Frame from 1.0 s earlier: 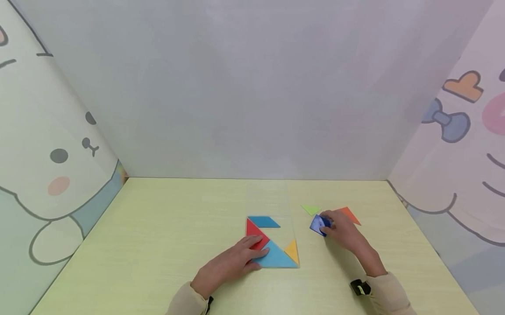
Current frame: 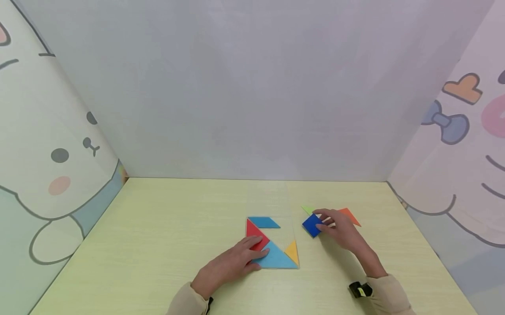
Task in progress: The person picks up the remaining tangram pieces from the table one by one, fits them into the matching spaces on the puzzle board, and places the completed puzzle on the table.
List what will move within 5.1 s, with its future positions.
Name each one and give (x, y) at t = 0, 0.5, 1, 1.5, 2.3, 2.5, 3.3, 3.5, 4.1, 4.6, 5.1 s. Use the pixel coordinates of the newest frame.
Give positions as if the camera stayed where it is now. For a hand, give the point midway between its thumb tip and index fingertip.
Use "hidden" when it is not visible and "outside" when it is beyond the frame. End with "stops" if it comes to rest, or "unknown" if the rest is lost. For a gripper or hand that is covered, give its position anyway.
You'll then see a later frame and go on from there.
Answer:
dark blue square tangram piece: (313, 226) (307, 227) (299, 229) (291, 232) (283, 237) stops
right hand: (317, 223) (312, 224) (303, 226) (294, 229) (286, 235) (286, 236) (285, 237) (285, 239) (284, 239) (279, 240) (280, 239)

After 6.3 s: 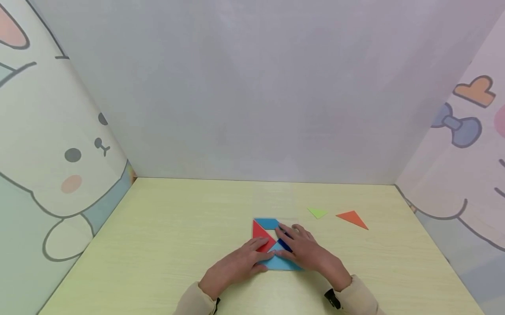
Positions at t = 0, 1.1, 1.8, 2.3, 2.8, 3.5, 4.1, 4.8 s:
right hand: (278, 245) (290, 231) (303, 225) (312, 220) (318, 219) (318, 221) (321, 223) (323, 224)

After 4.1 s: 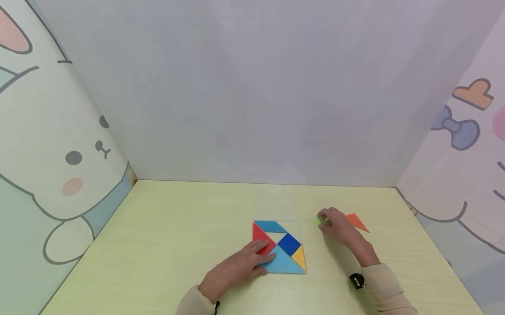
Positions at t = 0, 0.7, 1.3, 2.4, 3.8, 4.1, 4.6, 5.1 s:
small light green triangle tangram piece: (320, 220) (322, 221) (323, 223) (319, 227) (308, 226) (304, 226) (296, 228) (286, 230)
right hand: (321, 225) (323, 226) (324, 227) (320, 233) (311, 224) (307, 224) (299, 226) (290, 230)

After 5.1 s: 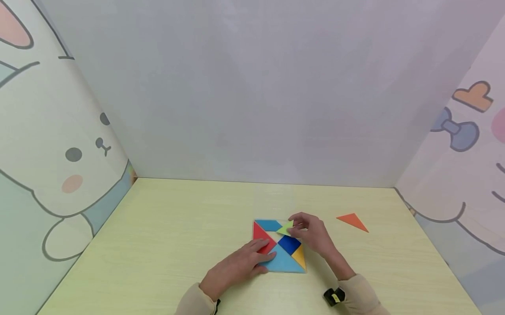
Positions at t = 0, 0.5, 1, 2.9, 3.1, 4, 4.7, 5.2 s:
small light green triangle tangram piece: (286, 229) (280, 230) (278, 231) (275, 236) stops
right hand: (290, 229) (283, 230) (280, 231) (280, 238) (280, 237) (297, 231) (312, 227) (323, 226)

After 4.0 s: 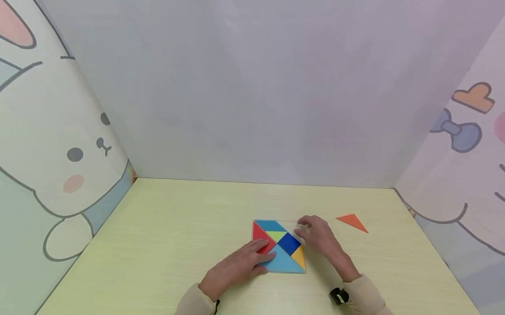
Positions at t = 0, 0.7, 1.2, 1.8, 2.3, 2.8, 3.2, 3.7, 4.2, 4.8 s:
right hand: (298, 231) (313, 228) (324, 226) (334, 224) (344, 222) (350, 222) (352, 223) (354, 223) (354, 225) (350, 222)

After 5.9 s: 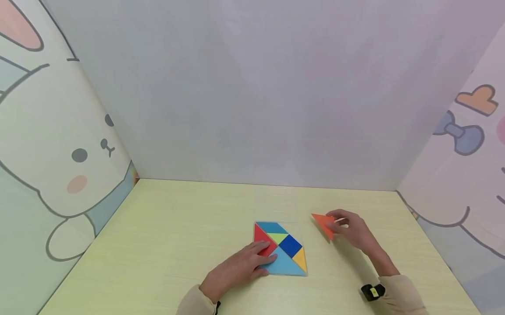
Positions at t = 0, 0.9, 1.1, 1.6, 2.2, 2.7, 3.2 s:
orange triangle tangram piece: (324, 223) (306, 227) (303, 227) (297, 229) (294, 229) stops
right hand: (329, 224) (310, 228) (307, 228) (300, 228) (296, 229) stops

